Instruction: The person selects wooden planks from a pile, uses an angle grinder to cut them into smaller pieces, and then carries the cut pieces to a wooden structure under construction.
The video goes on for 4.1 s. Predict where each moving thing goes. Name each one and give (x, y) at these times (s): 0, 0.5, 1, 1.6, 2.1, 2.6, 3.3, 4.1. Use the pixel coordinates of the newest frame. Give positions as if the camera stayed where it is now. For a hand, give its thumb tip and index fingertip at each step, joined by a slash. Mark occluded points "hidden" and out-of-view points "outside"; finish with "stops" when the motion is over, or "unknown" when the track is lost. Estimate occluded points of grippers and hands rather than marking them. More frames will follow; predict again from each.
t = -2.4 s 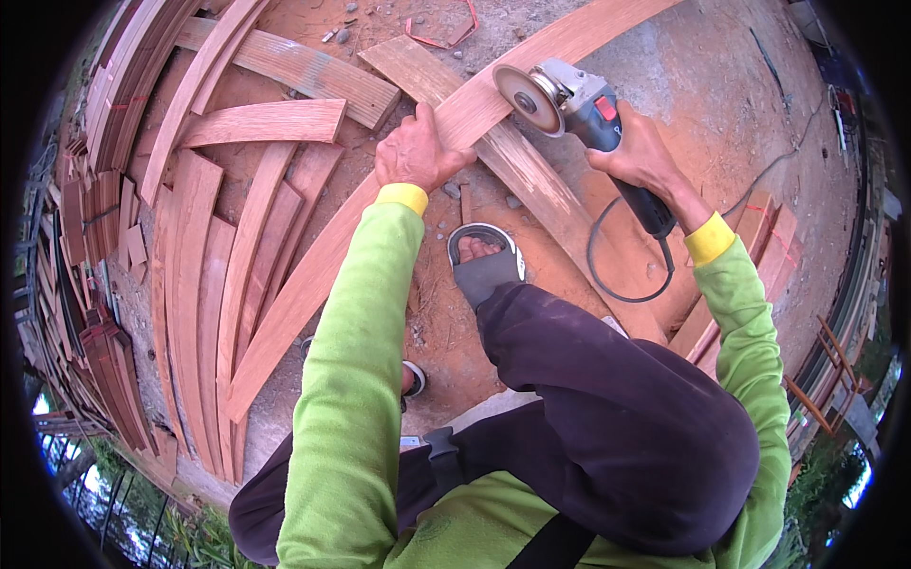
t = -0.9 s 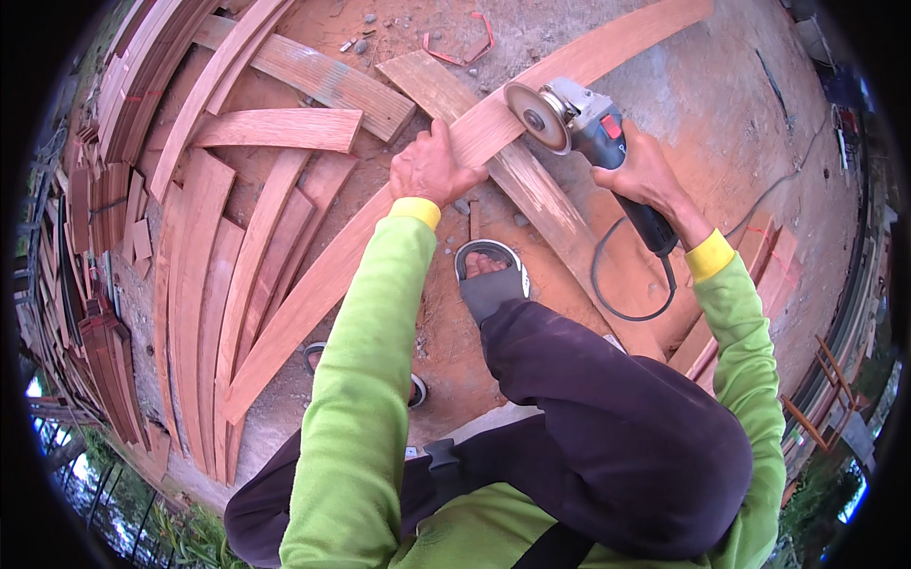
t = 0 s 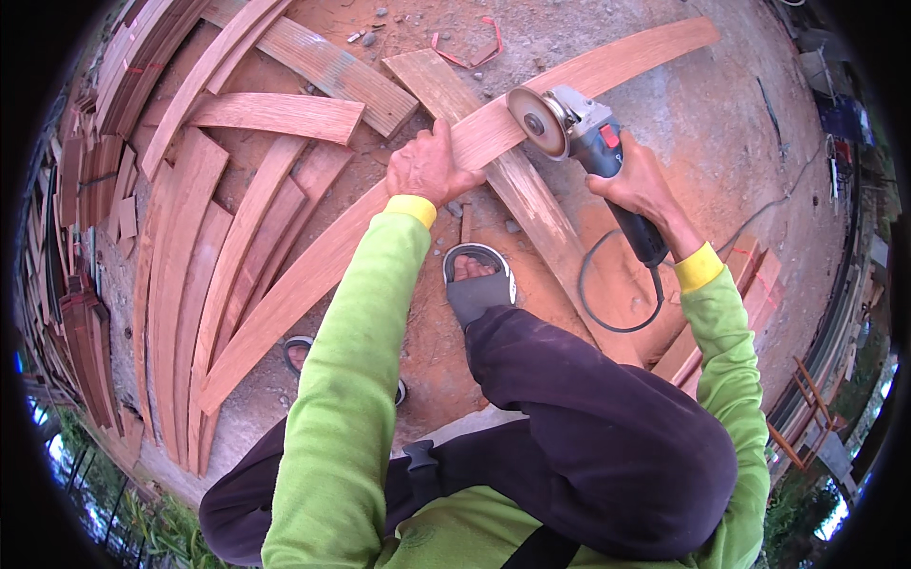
angle grinder: (598, 144) (595, 144) (595, 142) (593, 139) (591, 134) (590, 133) (584, 121) (589, 132)
right hand: (596, 178)/(611, 147) (594, 176)/(612, 149) (594, 175)/(612, 147) (592, 173)/(610, 144) (591, 169)/(609, 142) (590, 168)/(608, 138) (586, 157)/(599, 133) (593, 166)/(609, 141)

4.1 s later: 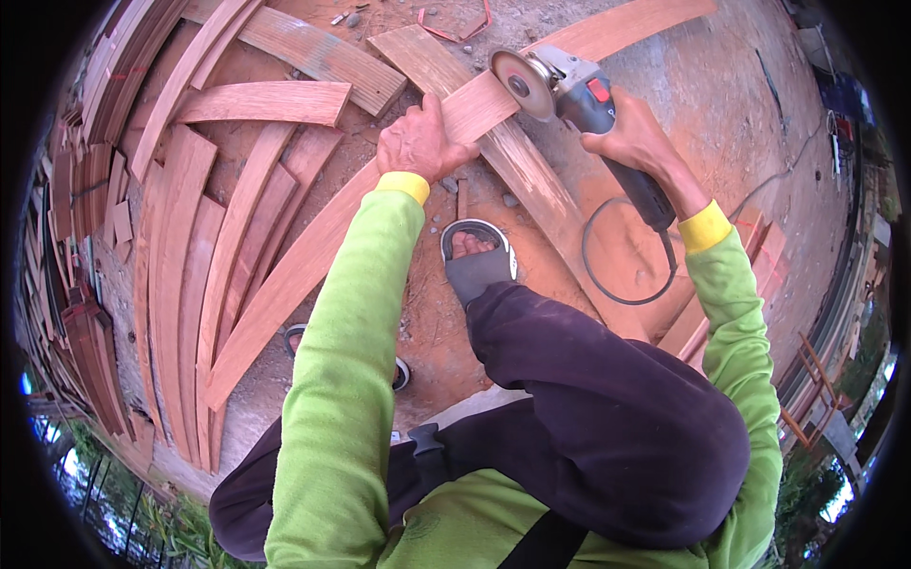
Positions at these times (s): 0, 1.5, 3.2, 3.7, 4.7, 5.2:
angle grinder: (585, 101) (584, 100) (675, 167) (695, 173) (699, 176) (696, 182)
long reddish wooden plank: (307, 256) (306, 256) (439, 112) (462, 104) (425, 149) (425, 149)
short reddish plank piece: (612, 30) (612, 30) (612, 30) (612, 30) (628, 8) outside
left hand: (470, 148)/(430, 114) (468, 145)/(429, 114) (455, 144)/(411, 114) (491, 131)/(437, 73) (511, 59)/(485, 53) (422, 17)/(387, 13)
right hand: (591, 136)/(606, 111) (591, 136)/(606, 110) (668, 171)/(682, 159) (677, 179)/(690, 172) (683, 187)/(692, 180) (677, 181)/(687, 176)

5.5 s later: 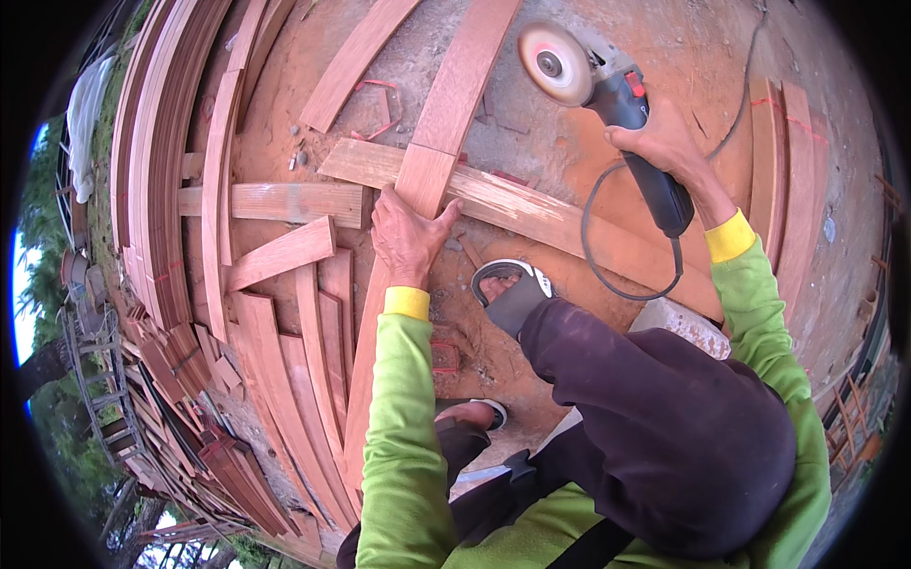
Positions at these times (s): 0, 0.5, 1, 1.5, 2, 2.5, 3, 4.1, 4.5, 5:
angle grinder: (622, 104) (579, 111) (575, 112) (566, 111) (556, 113) (526, 129) (525, 130) (516, 122) (502, 113) (494, 110)
right hand: (614, 132)/(625, 107) (580, 143)/(591, 111) (579, 147)/(588, 107) (573, 150)/(581, 111) (566, 151)/(574, 112) (546, 162)/(554, 125) (547, 161)/(551, 119) (538, 150)/(538, 111) (526, 143)/(528, 107) (520, 139)/(520, 102)

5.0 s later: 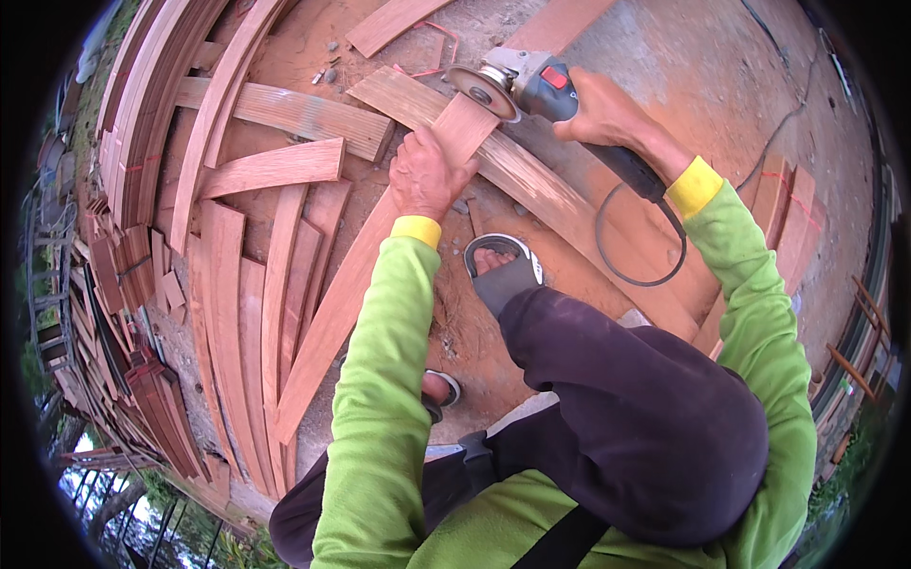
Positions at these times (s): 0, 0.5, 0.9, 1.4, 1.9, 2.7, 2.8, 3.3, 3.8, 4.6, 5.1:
angle grinder: (549, 91) (564, 104) (560, 100) (555, 91) (544, 84) (558, 96) (559, 98) (561, 99) (561, 98) (539, 82) (547, 87)
long reddish wooden plank: (346, 282) (346, 283) (344, 285) (343, 297) stops
right hand: (565, 125)/(574, 93) (579, 137)/(588, 105) (573, 133)/(581, 102) (568, 126)/(580, 98) (560, 119)/(571, 90) (573, 129)/(584, 99) (575, 131)/(586, 101) (574, 131)/(586, 102) (574, 133)/(586, 102) (558, 119)/(565, 86) (565, 119)/(574, 94)

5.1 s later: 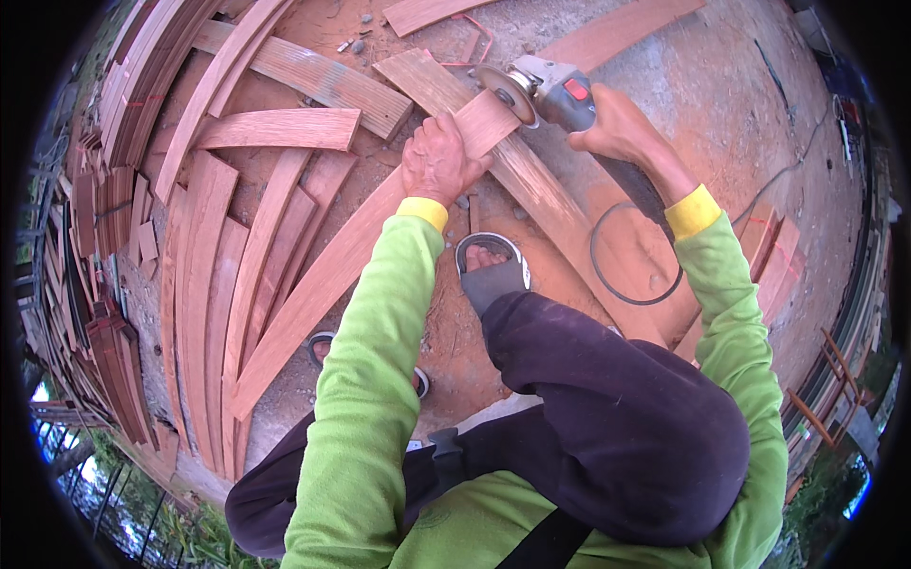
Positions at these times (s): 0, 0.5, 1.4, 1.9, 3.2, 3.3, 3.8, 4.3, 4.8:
angle grinder: (569, 101) (579, 115) (653, 94) (712, 145) (665, 137) (642, 132) (587, 129) (581, 131) (579, 131)
long reddish wooden plank: (327, 273) (330, 272) (336, 253) hidden (403, 210) (363, 216) (350, 235) (343, 242) (338, 246)
short reddish plank piece: (609, 34) (609, 34) (609, 34) (636, 36) (450, 4) stops
left hand: (483, 160)/(447, 130) (485, 159)/(446, 130) (483, 159)/(439, 127) (528, 114)/(496, 77) (463, 111)/(416, 69) (482, 150)/(434, 105) (476, 157)/(437, 126) stops
right hand: (581, 134)/(592, 113) (590, 149)/(602, 121) (639, 120)/(657, 100) (698, 155)/(705, 149) (651, 154)/(664, 143) (632, 156)/(649, 139) (591, 164)/(608, 136) stops

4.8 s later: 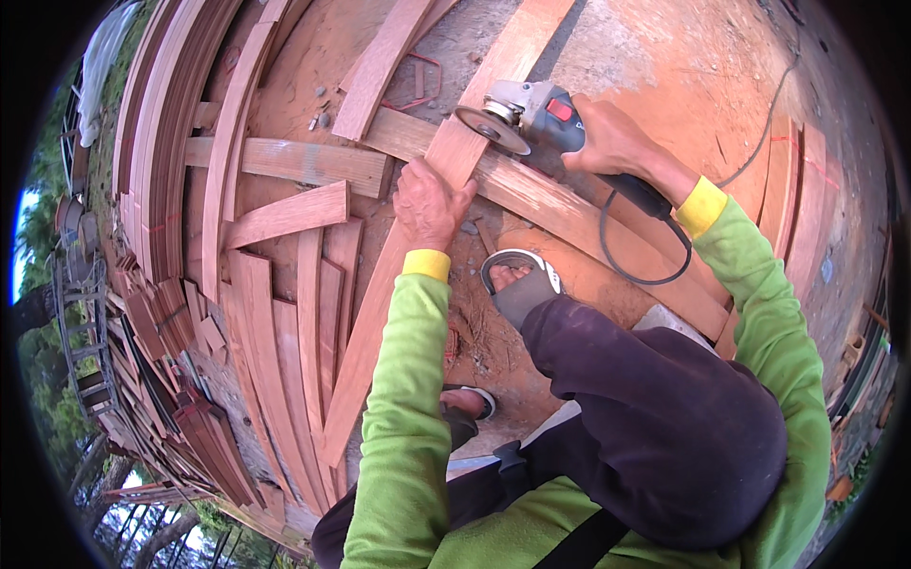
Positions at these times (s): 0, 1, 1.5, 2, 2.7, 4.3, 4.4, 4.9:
angle grinder: (552, 121) (542, 107) (533, 101) (549, 111) (553, 110) (525, 95) (537, 91) (564, 109)
long reddish wooden plank: (370, 304) (372, 319) (371, 324) (374, 316) (372, 298) (363, 326) (367, 317) (371, 290)
right hand: (571, 154)/(581, 116) (559, 141)/(566, 103) (550, 134)/(559, 100) (568, 143)/(573, 107) (569, 143)/(577, 109) (546, 128)/(551, 97) (556, 125)/(560, 91) (579, 142)/(587, 106)

